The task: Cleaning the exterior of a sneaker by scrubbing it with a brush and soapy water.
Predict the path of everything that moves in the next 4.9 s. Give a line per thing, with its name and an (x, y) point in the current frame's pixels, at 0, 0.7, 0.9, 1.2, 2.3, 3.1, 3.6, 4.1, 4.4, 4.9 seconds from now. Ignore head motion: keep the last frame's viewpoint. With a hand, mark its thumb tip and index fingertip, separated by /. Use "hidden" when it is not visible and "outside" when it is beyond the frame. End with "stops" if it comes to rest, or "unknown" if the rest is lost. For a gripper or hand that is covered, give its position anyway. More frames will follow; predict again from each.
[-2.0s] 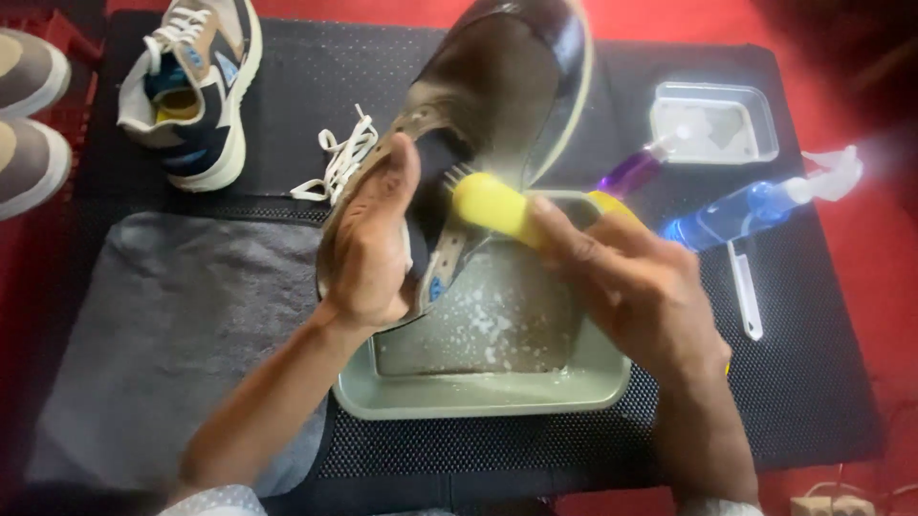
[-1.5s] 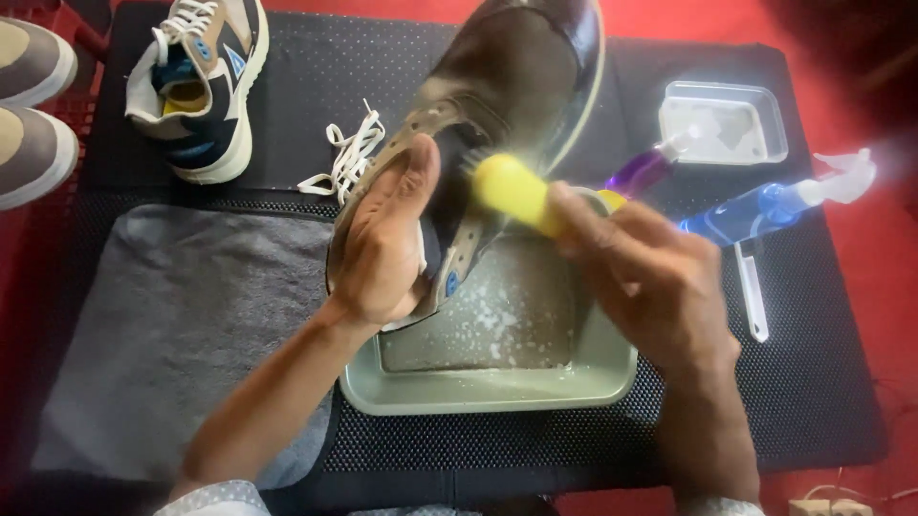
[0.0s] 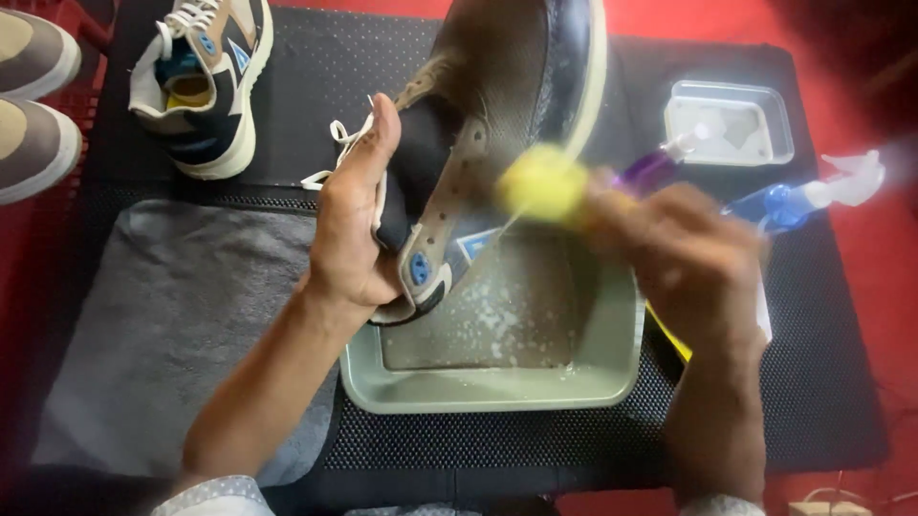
unlaced brown and black sneaker: (476, 143) (482, 151) (480, 154) (470, 146) (445, 149) (466, 135) (481, 136) (488, 143) (468, 133) (487, 131)
yellow scrub brush: (571, 198) (548, 243) (604, 155) (539, 223) (498, 251) (489, 281) (598, 150) (632, 135) (535, 237) (554, 203)
left hand: (379, 95)/(459, 88) (407, 109)/(483, 105) (401, 103)/(484, 102) (380, 97)/(456, 113) (362, 96)/(426, 109) (366, 87)/(436, 109) (387, 104)/(468, 90) (409, 130)/(464, 122) (372, 119)/(423, 88) (369, 140)/(401, 106)
right hand: (609, 225)/(595, 204) (601, 244)/(591, 219) (637, 176)/(629, 156) (576, 251)/(562, 220) (541, 257)/(526, 233) (532, 290)/(506, 262) (617, 181)/(627, 154) (641, 181)/(665, 142) (570, 261)/(566, 211) (575, 256)/(577, 206)

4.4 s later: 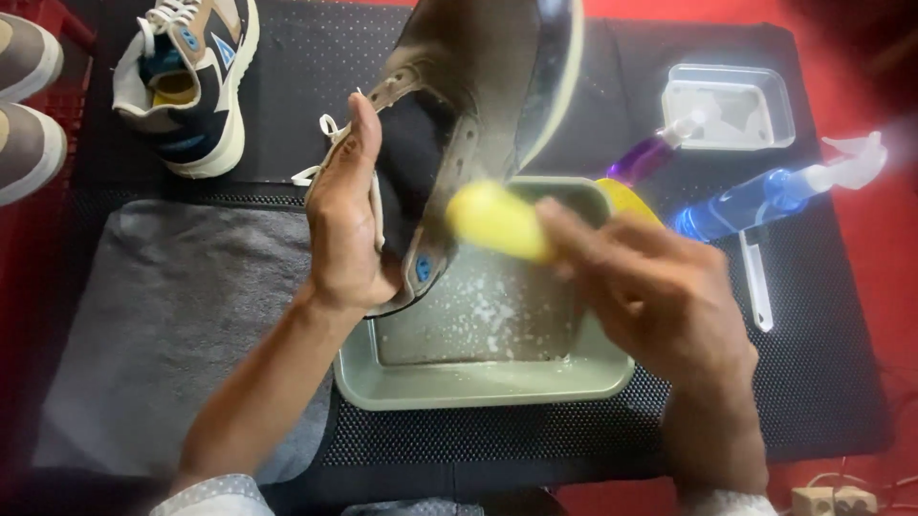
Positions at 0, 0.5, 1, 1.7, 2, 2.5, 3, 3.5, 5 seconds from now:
unlaced brown and black sneaker: (456, 129) (476, 126) (422, 130) (416, 127) (442, 131) (474, 129) (491, 145) (485, 146) (474, 142)
yellow scrub brush: (526, 234) (545, 199) (458, 276) (463, 270) (486, 258) (565, 180) (612, 139) (615, 138) (550, 197)
left hand: (355, 116)/(409, 83) (355, 138)/(388, 102) (283, 77)/(391, 62) (273, 81)/(377, 62) (314, 89)/(407, 89) (382, 130)/(414, 102) (402, 129)/(441, 106) (411, 125)/(452, 113) (390, 112)/(450, 91)
right hand: (563, 257)/(558, 207) (568, 253)/(568, 201) (501, 293)/(484, 254) (504, 294)/(489, 251) (536, 283)/(522, 234) (593, 214)/(604, 169) (626, 182)/(645, 143) (626, 192)/(643, 149) (592, 235)/(579, 186)

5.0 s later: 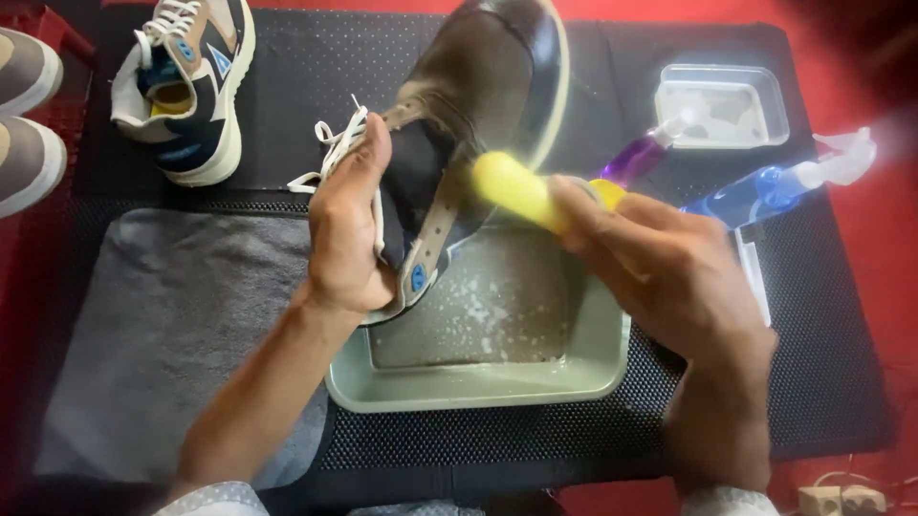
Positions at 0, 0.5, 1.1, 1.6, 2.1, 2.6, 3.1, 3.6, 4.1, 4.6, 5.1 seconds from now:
unlaced brown and black sneaker: (459, 148) (467, 143) (475, 152) (457, 148) (453, 149) (440, 145) (415, 142) (432, 145) (426, 147) stops
yellow scrub brush: (538, 201) (586, 174) (614, 132) (585, 148) (591, 156) (570, 158) (542, 197) (548, 172) (556, 166) (551, 160) (554, 157)
left hand: (375, 120)/(435, 98) (379, 115)/(451, 109) (378, 107)/(455, 128) (358, 104)/(444, 96) (362, 106)/(440, 109) (348, 115)/(412, 117) (320, 111)/(396, 108) (334, 113)/(403, 111) (317, 114)/(394, 110) (312, 129)/(386, 121) (310, 134)/(390, 107)
right hand: (580, 237)/(565, 189) (625, 217)/(623, 174) (645, 193)/(637, 141) (612, 216)/(615, 147) (621, 226)/(620, 154) (603, 235)/(598, 164) (587, 257)/(568, 198) (590, 250)/(579, 175) (587, 249)/(587, 169) (587, 263)/(590, 165) (588, 259)/(588, 161)

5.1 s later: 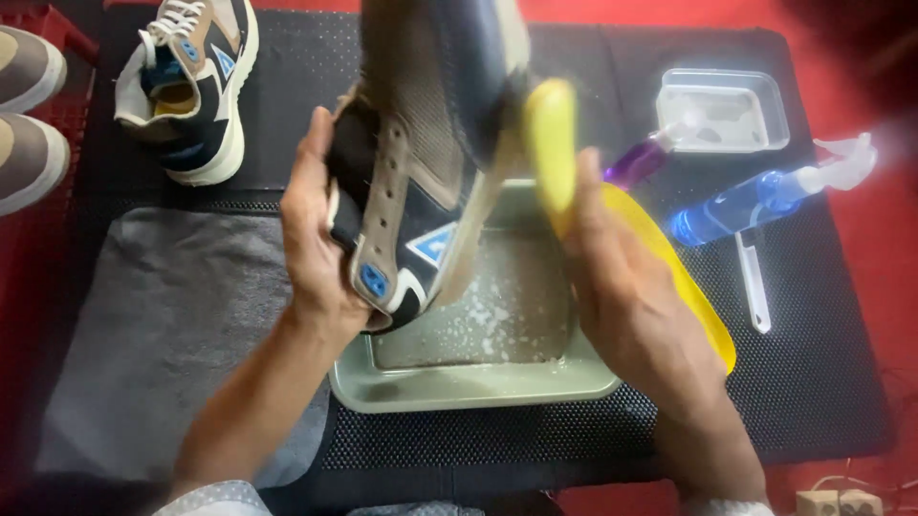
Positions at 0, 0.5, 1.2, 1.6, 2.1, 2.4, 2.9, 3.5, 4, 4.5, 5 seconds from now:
unlaced brown and black sneaker: (427, 151) (428, 161) (442, 147) (424, 167) (402, 161) (427, 164) (445, 160) (449, 156) (465, 158) (477, 165) (483, 172)
yellow scrub brush: (555, 162) (549, 145) (556, 135) (530, 195) (673, 282) (695, 293) (650, 261) (688, 276) stops
blue spray bottle: (760, 199) (760, 199) (760, 199) (760, 199) (760, 199) (760, 199) (760, 199) (769, 201) (833, 302) (695, 316) (712, 300)
left hand: (316, 140)/(394, 114) (346, 151)/(405, 134) (371, 151)/(430, 131) (320, 163)/(374, 169) (286, 110)/(341, 115) (314, 112)/(379, 109) (342, 111)/(418, 110) (350, 114)/(437, 110) (402, 143)/(442, 140) (475, 207)/(469, 208) (477, 207)/(489, 193)
right hand: (589, 263)/(589, 165) (582, 244)/(587, 152) (592, 210)/(615, 131) (561, 279)/(574, 198) (675, 324)/(692, 267) (703, 325)/(692, 309) (657, 278)/(664, 263) (743, 176)/(763, 166) (875, 250)/(842, 256) (637, 287)/(640, 244) (658, 258)/(657, 250)

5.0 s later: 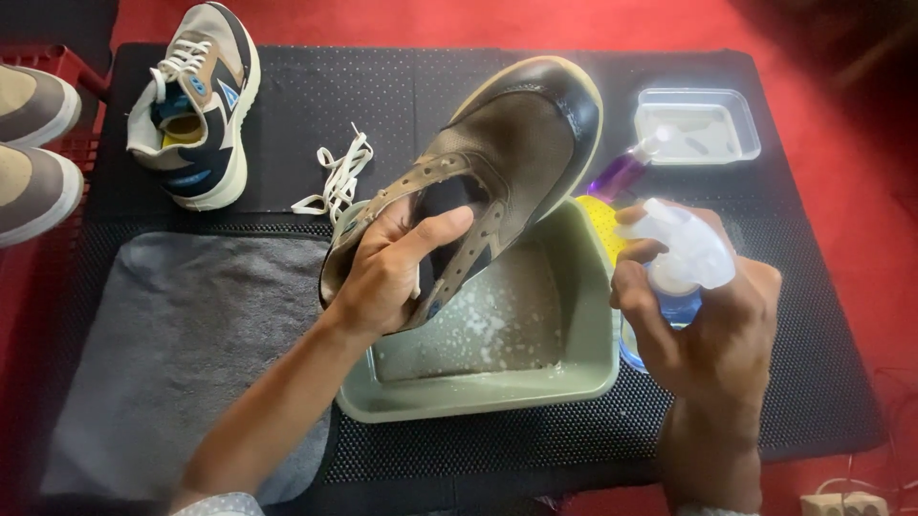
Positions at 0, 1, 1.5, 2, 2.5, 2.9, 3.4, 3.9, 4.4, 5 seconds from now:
unlaced brown and black sneaker: (470, 183) (468, 183) (439, 174) (433, 173) (435, 172) (436, 170) (440, 170) stops
yellow scrub brush: (662, 273) (662, 273) (662, 273) (662, 273) (662, 273) (662, 273) (662, 273) (658, 262) (728, 206) (668, 131)
blue spray bottle: (674, 287) (662, 283) (594, 344) (695, 297) (775, 200) (747, 205) (749, 215) stops
left hand: (466, 216)/(477, 203) (430, 188)/(450, 171) (375, 152)/(424, 137) (368, 151)/(415, 133) (369, 150)/(412, 128) (372, 151)/(419, 130) (368, 153)/(423, 134) (372, 154)/(425, 135) stops
right hand: (632, 256)/(630, 248) (620, 260)/(624, 254) (557, 345)/(546, 296) (669, 293)/(698, 274) (784, 154)/(787, 148) (749, 173)/(786, 146) (897, 250)/(885, 203) (660, 299)/(673, 274) (747, 265)/(761, 236) (677, 174)/(678, 162)

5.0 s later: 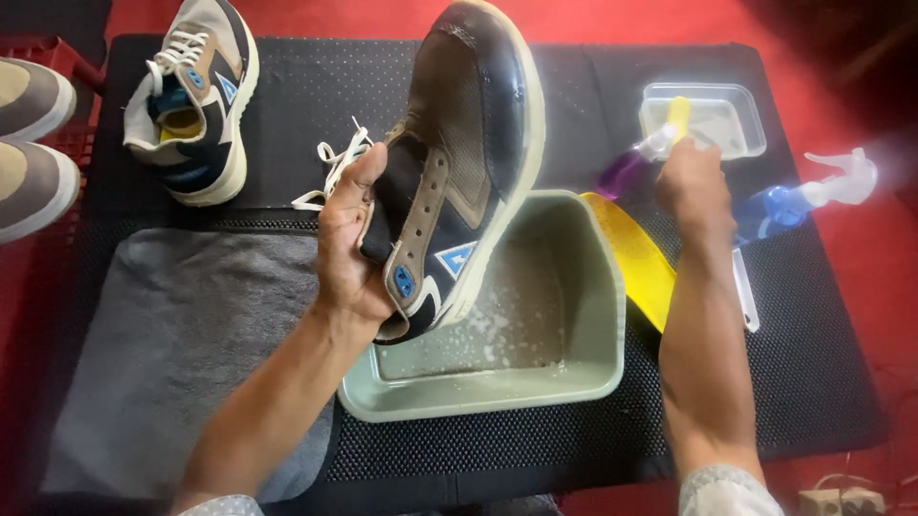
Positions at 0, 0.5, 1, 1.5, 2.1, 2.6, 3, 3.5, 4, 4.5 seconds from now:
unlaced brown and black sneaker: (453, 172) (457, 175) (459, 174) (460, 178) (458, 179) (464, 189) (449, 182) (411, 180) stops
yellow scrub brush: (678, 129) (690, 126) (785, 98) (586, 161) (571, 171) (591, 138) (593, 183) (544, 249) (504, 305) (505, 311)
left hand: (383, 150)/(436, 135) (386, 152)/(448, 137) (396, 158)/(454, 131) (430, 187)/(453, 169) (432, 192)/(439, 175) (438, 195)/(448, 177) (410, 173)/(432, 156) (367, 145)/(393, 121) stops
right hand: (684, 172)/(684, 159) (689, 167)/(684, 167) (766, 193)/(753, 139) (603, 257)/(625, 194) (590, 267)/(611, 202) (599, 243)/(628, 183) (598, 277)/(619, 215) (563, 313)/(572, 255) (548, 320)/(517, 279) (581, 321)/(513, 286)

